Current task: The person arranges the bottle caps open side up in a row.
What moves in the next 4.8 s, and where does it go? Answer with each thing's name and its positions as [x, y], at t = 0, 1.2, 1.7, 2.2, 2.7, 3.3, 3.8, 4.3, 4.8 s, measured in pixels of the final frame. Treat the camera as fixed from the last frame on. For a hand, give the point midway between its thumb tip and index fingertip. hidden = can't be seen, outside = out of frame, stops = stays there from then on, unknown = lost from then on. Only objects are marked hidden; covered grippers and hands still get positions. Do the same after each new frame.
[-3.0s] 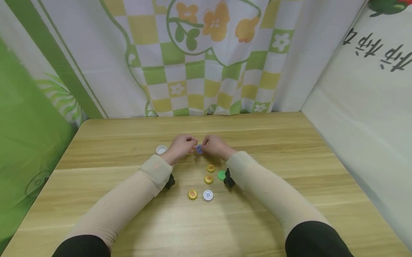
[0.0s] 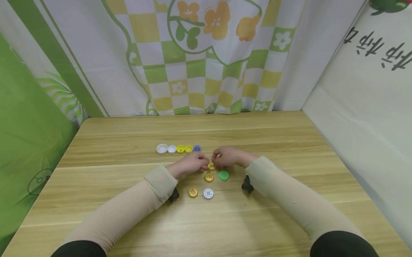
gold bottle cap: [211, 166] [206, 154] [203, 146] [200, 144] [203, 144] [205, 146] stops
left hand: [211, 162] [207, 152] [204, 146] [200, 142] [203, 141] [205, 142] [206, 144] stops
right hand: [218, 163] [211, 155] [208, 145] [206, 144] [209, 142] [212, 145] stops

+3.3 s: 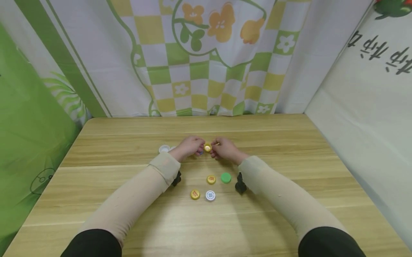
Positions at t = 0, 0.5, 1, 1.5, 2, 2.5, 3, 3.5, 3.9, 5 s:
green bottle cap: [226, 178] [226, 178] [226, 178] [226, 178] [226, 178] [226, 178] [226, 178] [225, 176] [221, 171] [217, 152]
left hand: [208, 144] [209, 146] [210, 146] [210, 147] [211, 149] [221, 162] [225, 166] [226, 170] [225, 168] [217, 150]
right hand: [214, 146] [214, 148] [214, 148] [214, 149] [216, 149] [223, 159] [232, 172] [231, 177] [228, 171] [224, 151]

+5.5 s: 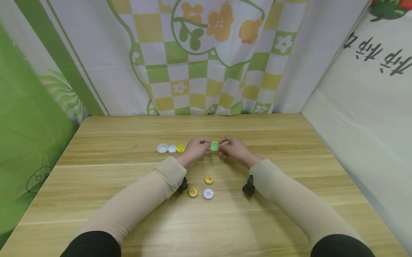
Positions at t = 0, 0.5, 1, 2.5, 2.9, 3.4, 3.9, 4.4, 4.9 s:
left hand: [214, 143] [213, 142] [214, 142] [210, 141] [210, 149] [210, 164] [208, 170] stops
right hand: [221, 145] [220, 146] [221, 148] [221, 148] [222, 149] [222, 159] [220, 171] [219, 177] [217, 181]

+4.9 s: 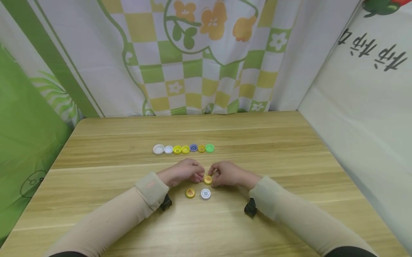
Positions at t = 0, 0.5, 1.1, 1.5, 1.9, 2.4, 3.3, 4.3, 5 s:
gold bottle cap: [208, 179] [207, 173] [208, 165] [209, 161] [209, 157] [210, 156] [214, 151] [219, 146] [220, 146]
left hand: [207, 171] [207, 168] [210, 165] [209, 158] [208, 154] [210, 154] [214, 148] [219, 138] [223, 140]
right hand: [214, 181] [212, 175] [213, 165] [214, 160] [215, 157] [216, 156] [220, 152] [225, 147] [227, 146]

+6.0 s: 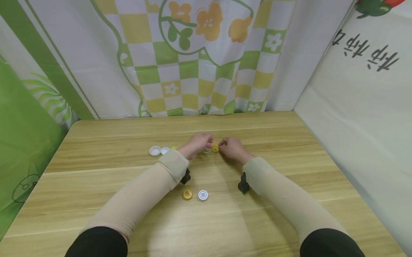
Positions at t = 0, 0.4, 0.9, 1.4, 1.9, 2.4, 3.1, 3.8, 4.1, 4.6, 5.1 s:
left hand: [216, 138] [205, 137] [192, 140] [184, 146] [182, 148] [183, 150] [186, 151] [177, 144] [179, 155] [181, 174] [183, 185]
right hand: [223, 148] [221, 148] [220, 145] [194, 140] [192, 143] [192, 146] [192, 145] [194, 142] [194, 149] [190, 172] [193, 184]

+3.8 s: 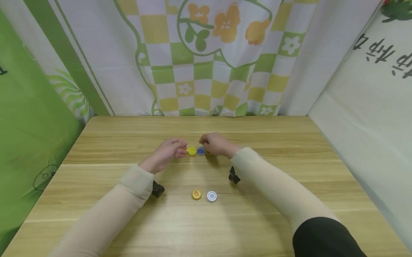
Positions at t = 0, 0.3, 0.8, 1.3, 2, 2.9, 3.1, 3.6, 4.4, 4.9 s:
gold bottle cap: [196, 194] [196, 194] [196, 194] [196, 194] [197, 190] [192, 175] [192, 167] [194, 161] [201, 157] [212, 152]
left hand: [189, 144] [190, 155] [192, 174] [193, 185] [195, 187] [194, 174] [193, 168] [196, 160] [202, 155] [212, 151]
right hand: [205, 143] [205, 150] [201, 173] [203, 185] [203, 190] [197, 173] [198, 165] [201, 160] [208, 156] [218, 152]

